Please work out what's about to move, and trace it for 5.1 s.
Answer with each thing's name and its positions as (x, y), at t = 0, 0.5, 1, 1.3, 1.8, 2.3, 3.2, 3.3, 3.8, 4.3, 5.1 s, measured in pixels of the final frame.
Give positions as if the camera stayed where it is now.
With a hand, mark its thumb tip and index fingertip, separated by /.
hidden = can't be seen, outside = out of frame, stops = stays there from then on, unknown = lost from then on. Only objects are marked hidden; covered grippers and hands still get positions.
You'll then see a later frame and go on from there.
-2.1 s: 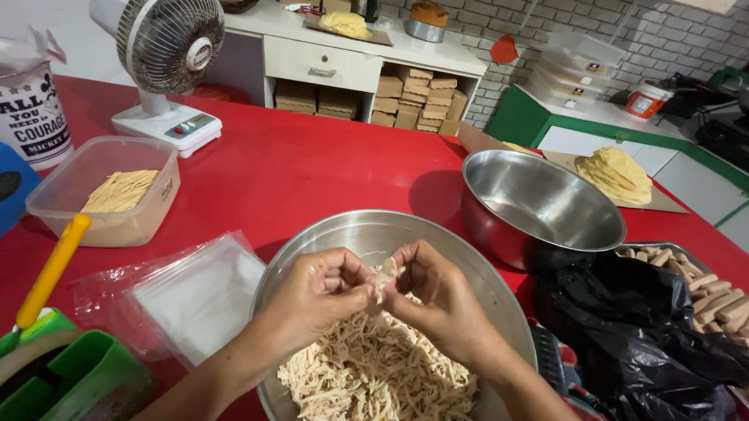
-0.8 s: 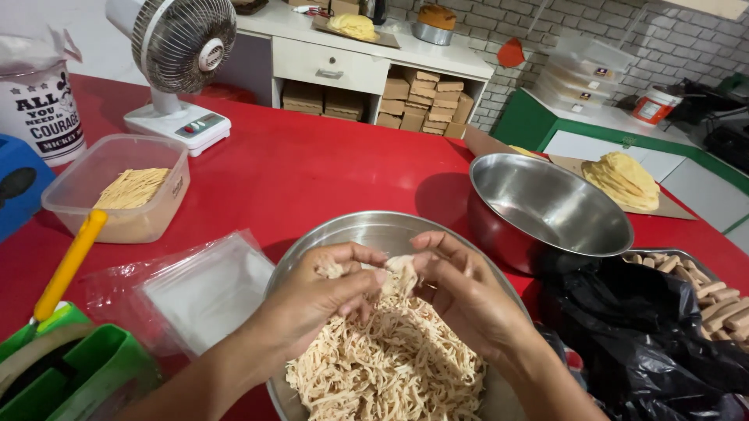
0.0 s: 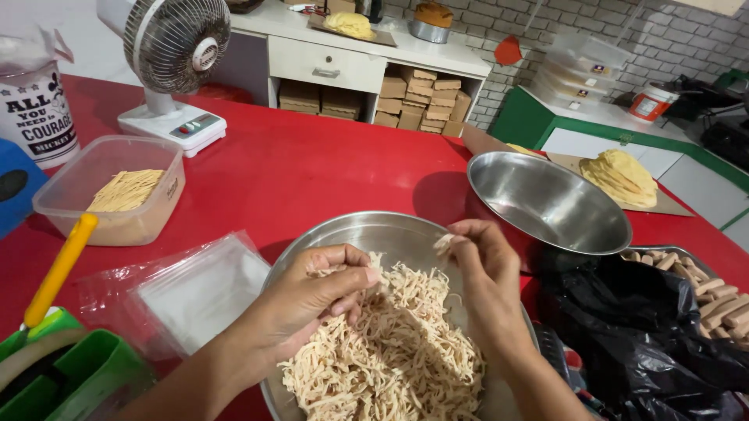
small piece of cooked chicken: (365, 271) (344, 283) (391, 285) (394, 272) (390, 260) (394, 274) (392, 287) (390, 281) (387, 263) (386, 274) (392, 281)
left hand: (380, 277)/(368, 280) (370, 256)/(371, 265) (391, 257)/(405, 272) (384, 276)/(391, 283) (387, 278)/(382, 280) (393, 285)/(386, 287) (396, 295)/(388, 294) (393, 287)/(386, 289) (387, 282)/(381, 279) (373, 284)/(372, 275) (392, 292)/(388, 290)
right hand: (455, 238)/(449, 235) (413, 262)/(408, 261) (377, 301)/(386, 300) (396, 276)/(401, 287) (443, 236)/(439, 260) (401, 284)/(396, 294) (395, 286)/(414, 279) (402, 281)/(415, 271) (387, 282)/(393, 278) (432, 256)/(434, 262) (399, 280)/(414, 266)

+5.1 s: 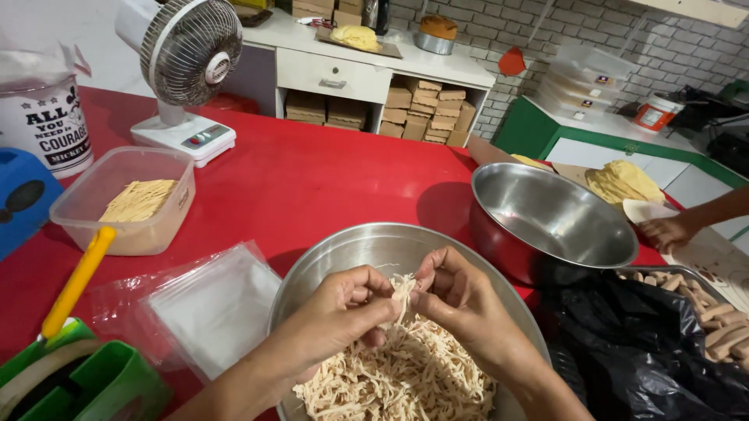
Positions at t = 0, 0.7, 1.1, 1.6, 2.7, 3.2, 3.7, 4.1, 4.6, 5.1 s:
left hand: (401, 306)/(396, 304) (396, 303)/(388, 306) (396, 302)/(390, 304) (400, 298)/(391, 302) (390, 286)/(389, 284) (400, 293)/(395, 284) (399, 297)/(396, 293) (396, 298)/(391, 299) (388, 312)/(388, 313) (395, 312)/(388, 305)
right hand: (408, 294)/(423, 280) (405, 299)/(415, 285) (401, 296)/(414, 289) (396, 302)/(400, 293) (399, 294)/(402, 298) (411, 291)/(411, 299) (407, 293)/(425, 274) (435, 266)/(428, 268) (435, 274)/(439, 270) (416, 289)/(424, 282)

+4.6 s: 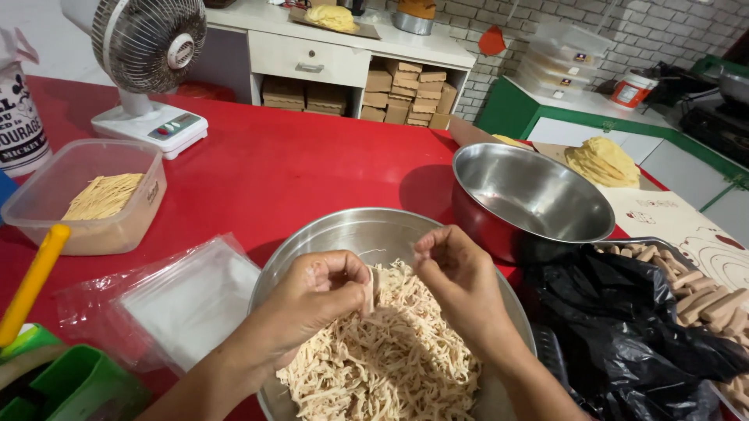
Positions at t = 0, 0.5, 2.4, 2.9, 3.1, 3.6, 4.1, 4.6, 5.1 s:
right hand: (414, 257)/(418, 252) (395, 272)/(404, 265) (446, 285)/(442, 278) (448, 287)/(442, 275) (449, 281)/(443, 269) (445, 290)/(441, 277) (446, 292)/(442, 277) (445, 297)/(442, 280) (444, 298)/(439, 281)

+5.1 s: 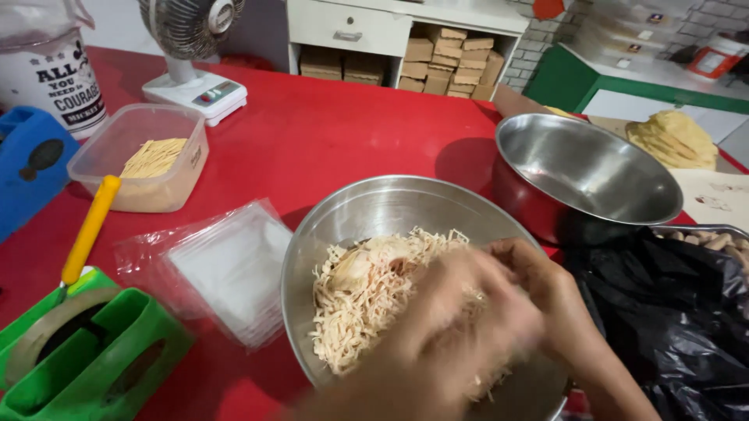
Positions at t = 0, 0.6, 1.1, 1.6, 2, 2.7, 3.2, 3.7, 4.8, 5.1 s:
large chunk of cooked chicken: (363, 264) (394, 256) (423, 220) (379, 242) (368, 220) (380, 252) (385, 242) (387, 246) (358, 279) (356, 285)
left hand: (505, 291)/(490, 285) (394, 284)/(369, 255) (410, 238)/(399, 200) (381, 215)/(383, 196) (371, 196)/(372, 193) (383, 200)/(400, 199) (400, 238)/(411, 224) (404, 250)/(389, 233) (418, 249)/(402, 256) (398, 232)/(374, 253)
right hand: (479, 274)/(475, 257) (444, 302)/(439, 290) (444, 252)/(436, 232) (413, 229)/(417, 202) (371, 282)/(380, 244) (396, 268)/(399, 251) (404, 248)/(420, 225) (413, 251)/(435, 247) (426, 217)/(411, 235) (418, 233)/(410, 224)

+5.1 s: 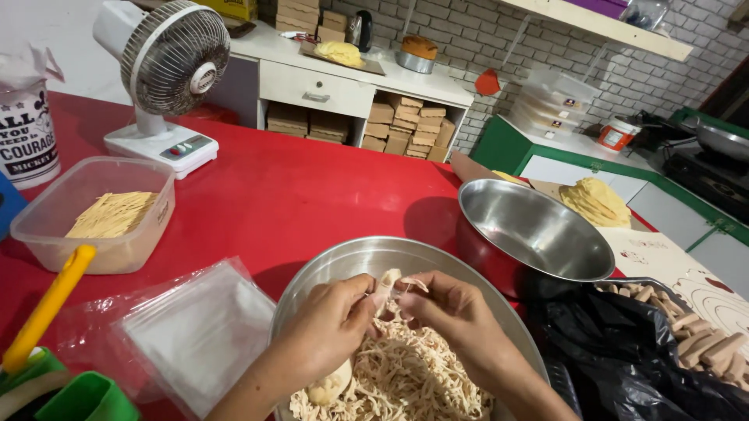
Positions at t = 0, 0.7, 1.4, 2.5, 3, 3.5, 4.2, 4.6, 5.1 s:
large chunk of cooked chicken: (344, 357) (335, 370) (337, 371) (336, 367) (337, 367) (339, 375) (340, 370) (341, 369) (338, 375)
left hand: (382, 298)/(359, 320) (389, 326)/(385, 319) (399, 308)/(400, 318) (390, 324)/(383, 312) (390, 329)/(387, 312) (385, 338)/(387, 331) (391, 331)/(386, 325) (386, 335)/(382, 326) (391, 336)/(387, 332)
right hand: (402, 299)/(393, 289) (407, 308)/(415, 315) (397, 315)/(411, 296) (391, 321)/(393, 315) (420, 293)/(420, 288) (389, 337)/(396, 337) (390, 330)/(398, 325) (431, 298)/(440, 307) (395, 328)/(400, 329)

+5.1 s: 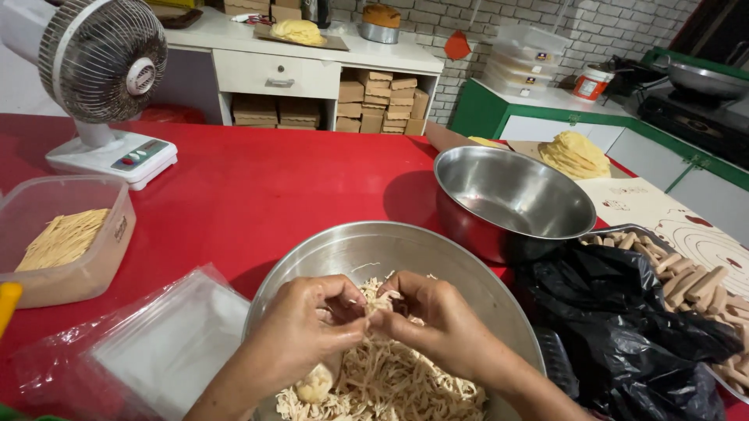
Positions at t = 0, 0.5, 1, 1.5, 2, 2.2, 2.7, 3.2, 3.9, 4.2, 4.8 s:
left hand: (372, 326)/(367, 323) (374, 319)/(365, 318) (371, 316)/(362, 310) (377, 329)/(369, 325) (367, 312)/(360, 308) (369, 313)/(361, 315) (367, 320)/(359, 319) (376, 312)/(368, 315) (373, 311)/(361, 316) (372, 303)/(368, 307) (370, 326)/(372, 321)
right hand: (374, 318)/(380, 318) (369, 318)/(376, 315) (407, 277)/(414, 275) (383, 321)/(383, 321) (402, 274)/(403, 272) (369, 312)/(375, 309) (405, 278)/(412, 279) (375, 312)/(382, 312) (403, 276)/(405, 270) (375, 308)/(382, 309) (379, 318)/(385, 324)

